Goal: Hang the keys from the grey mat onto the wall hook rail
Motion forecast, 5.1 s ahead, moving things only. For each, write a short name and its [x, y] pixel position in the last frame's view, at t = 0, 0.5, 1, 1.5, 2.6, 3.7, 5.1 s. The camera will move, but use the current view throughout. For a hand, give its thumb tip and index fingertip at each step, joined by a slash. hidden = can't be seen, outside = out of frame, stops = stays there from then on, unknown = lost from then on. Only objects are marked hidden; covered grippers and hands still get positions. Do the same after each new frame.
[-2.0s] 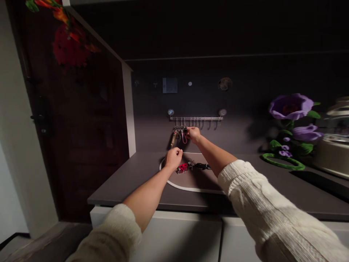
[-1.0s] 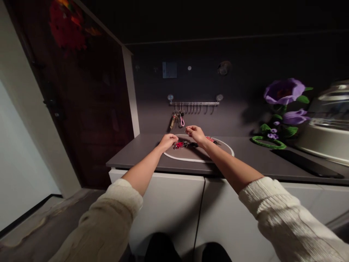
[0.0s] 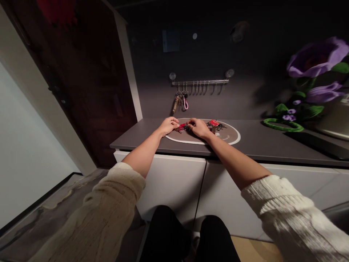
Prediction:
keys with red strap: [182, 127] [179, 125] [180, 124] [181, 122] [190, 120] [197, 97] [194, 97]
left hand: [180, 126]/[179, 123] [177, 119]/[175, 116] [179, 119]/[177, 115] [179, 118]/[176, 115] [187, 119]/[186, 116] [187, 114]/[187, 113] [183, 116]/[185, 117]
right hand: [188, 125]/[186, 124] [186, 123]/[184, 123] [183, 125]/[182, 125] [184, 122]/[184, 124] [193, 109]/[192, 110] [194, 92]/[198, 92] [193, 92]/[194, 91]

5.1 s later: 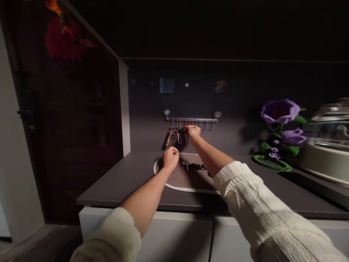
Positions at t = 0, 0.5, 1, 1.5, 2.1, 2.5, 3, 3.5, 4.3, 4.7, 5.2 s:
small bunch of silver keys: hidden hidden hidden [182, 164] [182, 164] [182, 164] [182, 159] [182, 156] [185, 155] [187, 155] [194, 138]
left hand: [176, 152]/[179, 153] [176, 152]/[178, 153] [177, 153]/[179, 153] [179, 156]/[181, 155] [180, 159]/[182, 158] [181, 160]/[182, 161] [180, 155]/[181, 156] [180, 152]/[181, 153] [184, 153]/[183, 152] [186, 153]/[183, 153] [184, 153]/[183, 156]
right hand: [185, 127]/[186, 127] [185, 129]/[185, 128] [186, 133]/[187, 131] [187, 139]/[188, 136] [190, 158]/[186, 154] [189, 158]/[185, 157] [186, 158]/[184, 158] [185, 155]/[184, 155] [186, 152]/[186, 154] [189, 149]/[189, 150] [194, 134]/[194, 134]

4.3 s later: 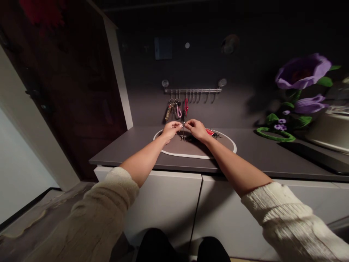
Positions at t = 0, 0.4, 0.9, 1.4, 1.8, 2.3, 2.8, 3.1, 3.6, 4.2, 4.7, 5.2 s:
small bunch of silver keys: [183, 127] [185, 126] [193, 110] [191, 103] stops
left hand: [183, 125]/[182, 125] [184, 125]/[182, 126] [183, 126]/[182, 128] [181, 126]/[181, 128] [182, 125]/[181, 128] [182, 125]/[181, 128] [183, 126]/[181, 128] [183, 127]/[182, 128] [184, 130]/[183, 130] [185, 133]/[184, 134] [183, 134]/[183, 135] [183, 131]/[184, 133]
right hand: [185, 125]/[185, 126] [188, 121]/[188, 123] [194, 106]/[194, 106] [193, 97]/[193, 97] [192, 98]/[192, 97] [192, 101]/[191, 101] [191, 105]/[191, 104] [191, 106]/[191, 104] [190, 115]/[190, 112] [191, 130]/[188, 128] [190, 132]/[186, 132] [189, 132]/[186, 131]

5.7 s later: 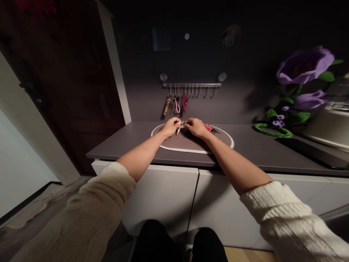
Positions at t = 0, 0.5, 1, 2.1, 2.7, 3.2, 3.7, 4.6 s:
bunch of silver keys: [181, 127] [182, 126] [184, 125] [193, 99] [192, 97] [192, 99] stops
right hand: [185, 125]/[184, 125] [184, 122]/[184, 124] [187, 120]/[188, 122] [196, 96]/[196, 94] [196, 93]/[196, 91] [195, 96]/[195, 94] [194, 99]/[193, 97] [196, 105]/[195, 102]

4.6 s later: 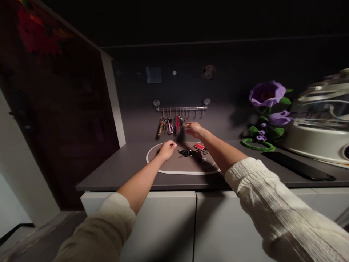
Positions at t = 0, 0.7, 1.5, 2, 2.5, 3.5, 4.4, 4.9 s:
black-headed keys: [184, 154] [184, 154] [184, 154] [181, 150] [181, 148] [187, 139] [189, 119] [188, 120]
left hand: [176, 145]/[177, 147] [181, 150]/[180, 152] [179, 151]/[179, 151] [179, 146]/[178, 146] [180, 144]/[178, 144] [179, 141]/[178, 144] [181, 143]/[180, 147] [181, 143]/[180, 148]
right hand: [187, 126]/[185, 123] [186, 140]/[184, 139] [186, 148]/[184, 147] [183, 148]/[182, 148] [182, 145]/[181, 146] [187, 136]/[187, 138] [190, 115]/[189, 115] [189, 116]/[188, 117]

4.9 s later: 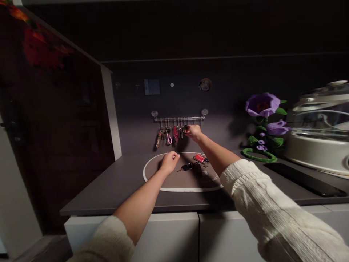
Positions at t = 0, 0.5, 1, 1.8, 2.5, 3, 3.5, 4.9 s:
black car key with brown fob: [193, 167] [193, 167] [193, 167] [193, 166] [188, 165] [189, 165] [189, 165] [191, 153]
left hand: [180, 155]/[179, 160] [180, 155]/[178, 159] [181, 157]/[181, 159] [187, 163]/[187, 165] [180, 154]/[181, 156] [180, 152]/[180, 153] [181, 150]/[180, 153] [180, 154]/[182, 155]
right hand: [187, 127]/[186, 127] [187, 129]/[187, 129] [191, 135]/[190, 134] [193, 156]/[192, 156] [190, 157]/[189, 157] [188, 157]/[189, 159] [187, 159]/[187, 160] [191, 139]/[191, 141]

